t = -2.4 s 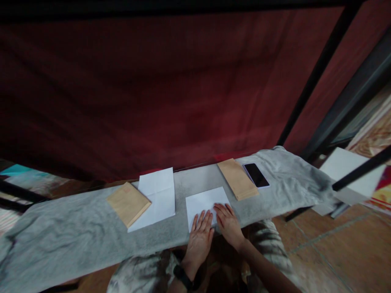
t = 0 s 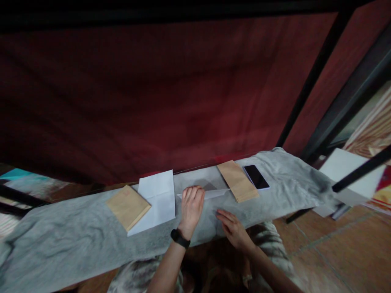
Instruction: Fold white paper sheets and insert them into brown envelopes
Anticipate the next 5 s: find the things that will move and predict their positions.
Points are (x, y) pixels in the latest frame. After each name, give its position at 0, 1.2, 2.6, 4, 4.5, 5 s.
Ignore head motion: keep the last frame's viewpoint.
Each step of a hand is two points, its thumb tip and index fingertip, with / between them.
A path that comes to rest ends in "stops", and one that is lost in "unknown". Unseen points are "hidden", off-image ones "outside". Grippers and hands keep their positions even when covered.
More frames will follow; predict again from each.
folded white paper sheet: (203, 194) (206, 210) stops
left hand: (202, 195)/(205, 195) (209, 214)/(207, 201) (198, 212)/(192, 202) (196, 217)/(189, 207) (210, 208)/(208, 198) (194, 212)/(188, 203)
right hand: (225, 225)/(215, 218) (216, 219)/(213, 207) (218, 209)/(221, 196) (213, 222)/(211, 210) stops

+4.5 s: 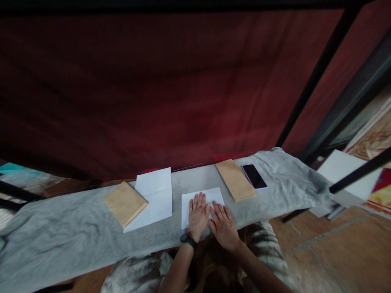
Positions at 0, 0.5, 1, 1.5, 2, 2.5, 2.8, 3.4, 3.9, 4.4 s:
left hand: (208, 206)/(205, 196) (191, 209)/(186, 200) (184, 213)/(182, 207) (184, 214)/(184, 215) (184, 217)/(183, 219) (187, 217)/(184, 216) (181, 218)/(181, 210) (182, 209)/(179, 216) (182, 212)/(179, 207) (190, 212)/(191, 202)
right hand: (211, 221)/(209, 208) (210, 221)/(209, 208) (211, 221)/(209, 208) (211, 220)/(209, 208) (211, 223)/(209, 209) (216, 223)/(209, 211) (224, 216)/(215, 211) (223, 197)/(222, 188) (222, 200)/(218, 188) (212, 209)/(208, 200)

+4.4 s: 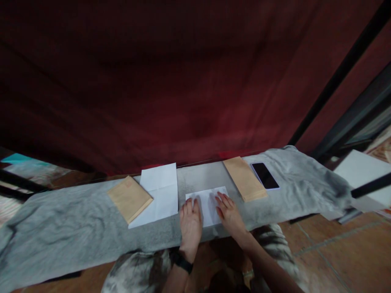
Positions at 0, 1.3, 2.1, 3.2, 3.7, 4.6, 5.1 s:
folded white paper sheet: (207, 207) (210, 209) (210, 209) (210, 208) (200, 189) (210, 204) (210, 203)
left hand: (196, 210)/(198, 200) (212, 222)/(213, 208) (214, 234)/(218, 223) (213, 234)/(217, 223) (208, 235)/(219, 224) (214, 216)/(216, 203) (212, 201)/(211, 190)
right hand: (219, 208)/(215, 198) (219, 227)/(209, 222) (207, 200)/(203, 193) (208, 193)/(204, 192) (210, 193)/(204, 192) (217, 223)/(211, 216) (216, 225)/(210, 218)

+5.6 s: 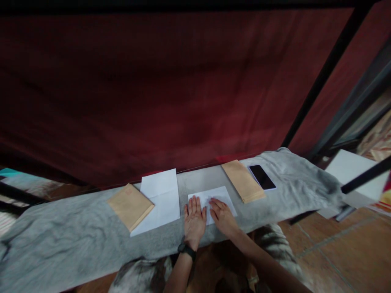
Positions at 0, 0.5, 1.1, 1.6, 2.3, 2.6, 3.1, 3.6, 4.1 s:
left hand: (203, 210)/(198, 198) (205, 210)/(198, 199) (210, 211)/(202, 199) (208, 212)/(201, 200) (210, 204)/(206, 193) (205, 207)/(199, 196) (211, 216)/(210, 205) (212, 217)/(210, 205) unknown
right hand: (213, 211)/(209, 204) (214, 204)/(217, 193) (215, 208)/(215, 196) (219, 214)/(220, 201) (218, 214)/(219, 200) (219, 214)/(219, 200) (219, 214)/(220, 201) (217, 217)/(214, 205) (220, 223)/(215, 210)

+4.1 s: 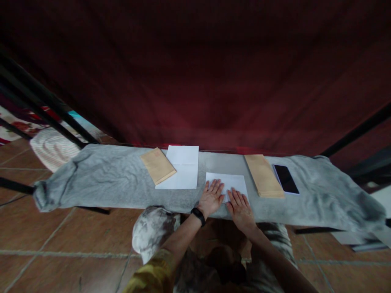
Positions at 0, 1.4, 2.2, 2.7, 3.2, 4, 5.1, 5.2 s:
right hand: (230, 204)/(228, 192) (232, 192)/(232, 182) (234, 197)/(237, 185) (235, 197)/(238, 185) (227, 203)/(229, 187) (232, 204)/(226, 207) (231, 203)/(230, 192) (232, 202)/(230, 192)

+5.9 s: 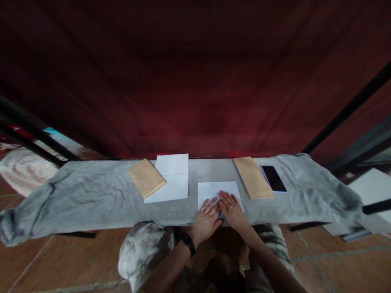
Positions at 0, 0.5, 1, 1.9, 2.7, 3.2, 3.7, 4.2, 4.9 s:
left hand: (222, 222)/(224, 209) (223, 227)/(226, 213) (221, 218)/(220, 203) (224, 203)/(223, 191) (225, 222)/(225, 208) (221, 224)/(219, 208) (216, 225)/(216, 207) (213, 221)/(216, 208) (221, 198)/(221, 188)
right hand: (222, 205)/(218, 196) (223, 205)/(220, 194) (229, 211)/(228, 199) (229, 211)/(229, 198) (222, 210)/(217, 200) (220, 211)/(217, 199) (228, 211)/(228, 198) (220, 215)/(218, 202) (222, 218)/(219, 207)

